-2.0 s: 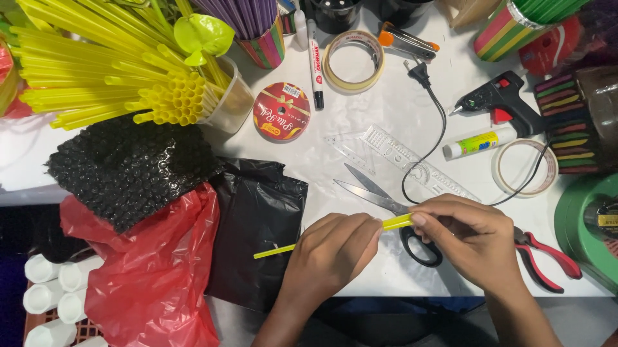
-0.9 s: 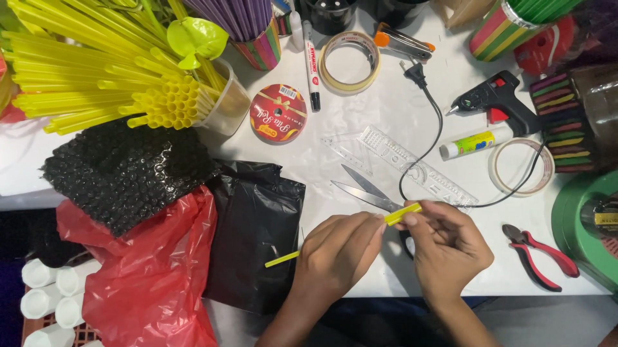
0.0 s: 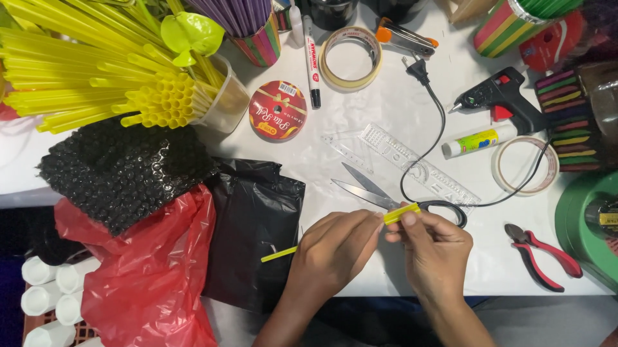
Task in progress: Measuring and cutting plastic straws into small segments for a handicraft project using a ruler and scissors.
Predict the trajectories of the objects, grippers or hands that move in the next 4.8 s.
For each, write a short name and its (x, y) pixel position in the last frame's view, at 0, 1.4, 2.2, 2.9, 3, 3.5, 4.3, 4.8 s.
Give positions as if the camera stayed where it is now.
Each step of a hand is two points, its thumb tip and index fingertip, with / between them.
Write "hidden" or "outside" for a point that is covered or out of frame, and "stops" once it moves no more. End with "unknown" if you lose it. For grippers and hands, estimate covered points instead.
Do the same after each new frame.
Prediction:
long yellow straw: (340, 233) (333, 235) (323, 221) (320, 227) (326, 229) (335, 246) (341, 252) (338, 250)
black-handled scissors: (395, 207) (395, 207) (395, 207) (402, 231) (399, 232) (436, 273) (400, 265) (395, 263)
short yellow straw segment: (403, 216) (410, 214) (478, 165) (477, 160) stops
left hand: (372, 225)/(377, 221) (371, 223)/(372, 220) (354, 214)/(360, 218) (349, 216)/(354, 215) (352, 222)/(359, 221) (362, 230)/(363, 240) (374, 240)/(375, 247) (371, 236)/(371, 244)
right hand: (407, 214)/(400, 215) (415, 211)/(409, 207) (471, 182)/(485, 166) (430, 270)/(438, 237) (437, 276)/(433, 251) (442, 338)/(436, 292) (399, 305)/(405, 285) (397, 302)/(404, 287)

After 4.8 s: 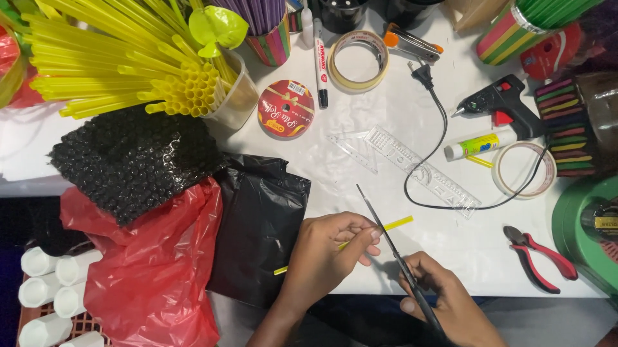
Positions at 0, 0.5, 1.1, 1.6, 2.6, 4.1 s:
long yellow straw: (344, 246) (344, 241) (345, 234) (327, 239) (324, 230) (330, 230)
black-handled scissors: (399, 260) (398, 256) (397, 252) (400, 249) (392, 214) (390, 211)
left hand: (376, 232)/(376, 240) (376, 226)/(374, 233) (376, 219)/(375, 227) (371, 219)/(371, 224) (372, 217)/(373, 216) (380, 220)/(382, 221)
right hand: (398, 301)/(406, 286) (397, 289)/(406, 285) (395, 285)/(408, 283) (396, 282)/(412, 282) (424, 227)/(425, 205) (434, 73)/(439, 68)

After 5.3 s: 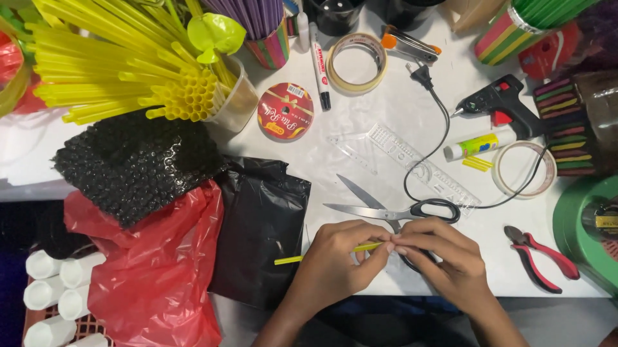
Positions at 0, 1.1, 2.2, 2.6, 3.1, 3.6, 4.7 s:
long yellow straw: (335, 253) (359, 243) (378, 251) stops
short yellow straw segment: (475, 166) (475, 181) (415, 226) (413, 230) stops
left hand: (388, 244)/(391, 246) (382, 231)/(386, 232) (406, 245)/(400, 233) (404, 246)/(401, 237) (398, 247)/(399, 235) (396, 244)/(396, 241) (398, 243)/(400, 242)
right hand: (400, 250)/(396, 238) (483, 187)/(482, 183) (414, 238)/(427, 217) (422, 233)/(421, 218) stops

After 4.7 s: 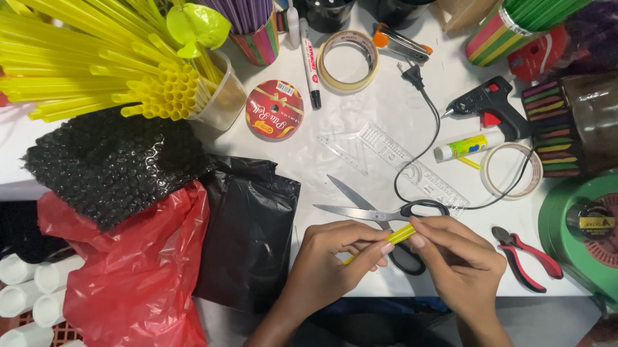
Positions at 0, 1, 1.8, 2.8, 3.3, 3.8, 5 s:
long yellow straw: (365, 253) (366, 149) (380, 152) (377, 154) (375, 152) (377, 151) (375, 157)
short yellow straw segment: (403, 235) (398, 149) (408, 150) (403, 143) (404, 140) (406, 139) (404, 143)
left hand: (389, 246)/(391, 245) (393, 141)/(396, 142) (403, 143)/(407, 138) (396, 146)/(409, 133) (395, 145)/(410, 131) (397, 147)/(412, 133) (392, 155)/(398, 148)
right hand: (412, 239)/(413, 222) (403, 151)/(414, 142) (414, 154)/(421, 144) (405, 146)/(414, 131) (404, 144)/(412, 129) (406, 141)/(414, 126) (406, 143)/(412, 132)

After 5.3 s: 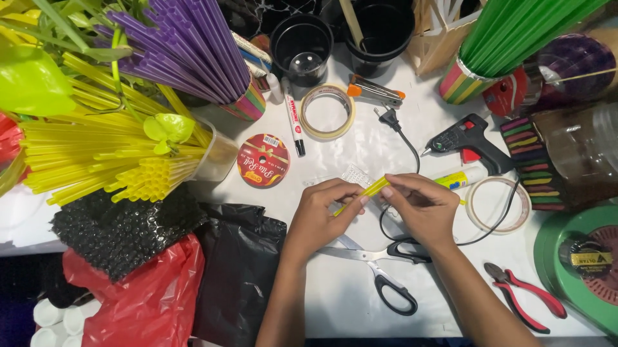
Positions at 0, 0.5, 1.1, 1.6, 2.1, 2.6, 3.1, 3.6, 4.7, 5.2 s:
long yellow straw: (348, 203) (349, 205) (348, 206) (348, 205) (350, 202) (349, 201) (346, 201) (339, 190) (327, 187) (343, 198)
black-handled scissors: (369, 255) (369, 255) (369, 255) (369, 255) (369, 255) (369, 255) (369, 255) (369, 255) (405, 282) (429, 261)
short yellow straw segment: (378, 187) (380, 187) (380, 187) (382, 186) (384, 184) (385, 183) (384, 182) (392, 181) (433, 199) (433, 199)
left hand: (362, 200)/(368, 195) (364, 201)/(371, 195) (365, 203)/(371, 194) (365, 200)/(370, 192) (367, 195)/(372, 185) (371, 191)/(371, 187) (374, 192)/(372, 189) (364, 184)/(367, 176) (349, 178)/(351, 177) (359, 189)/(362, 194)
right hand: (379, 189)/(383, 177) (379, 189)/(384, 175) (380, 188)/(384, 174) (383, 184)/(387, 173) (385, 182)/(390, 173) (387, 181)/(392, 171) (386, 181)/(391, 172) (393, 181)/(400, 170) (451, 336)/(448, 288) (435, 322)/(445, 295)

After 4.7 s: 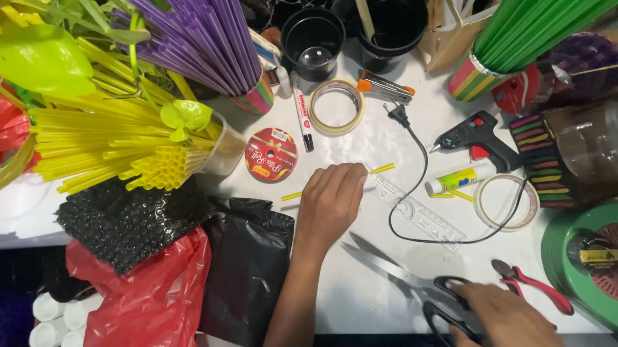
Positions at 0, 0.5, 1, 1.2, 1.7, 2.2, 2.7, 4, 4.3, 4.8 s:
long yellow straw: (338, 182) (354, 194) (365, 216) (365, 217) (363, 218) (361, 215) (358, 211) hidden hidden (339, 193)
black-handled scissors: (410, 280) (436, 257) (413, 246) (411, 247) (407, 246) (405, 244) (401, 239) (399, 238) (417, 234) (379, 236)
left hand: (360, 174)/(363, 173) (371, 185)/(374, 189) (383, 210)/(386, 211) (384, 212)/(385, 218) (383, 211)/(383, 215) (380, 208)/(382, 213) (377, 204)/(382, 209) (380, 205)/(379, 209) (362, 192)/(364, 193) (357, 177)/(360, 176)
right hand: (457, 334)/(454, 286) (441, 319)/(451, 292) (420, 296)/(425, 281) (414, 281)/(418, 282) (412, 278)/(412, 281) (412, 279)/(414, 285) (406, 266)/(415, 282) (406, 267)/(416, 283) (412, 280)/(433, 271) (397, 265)/(414, 234)

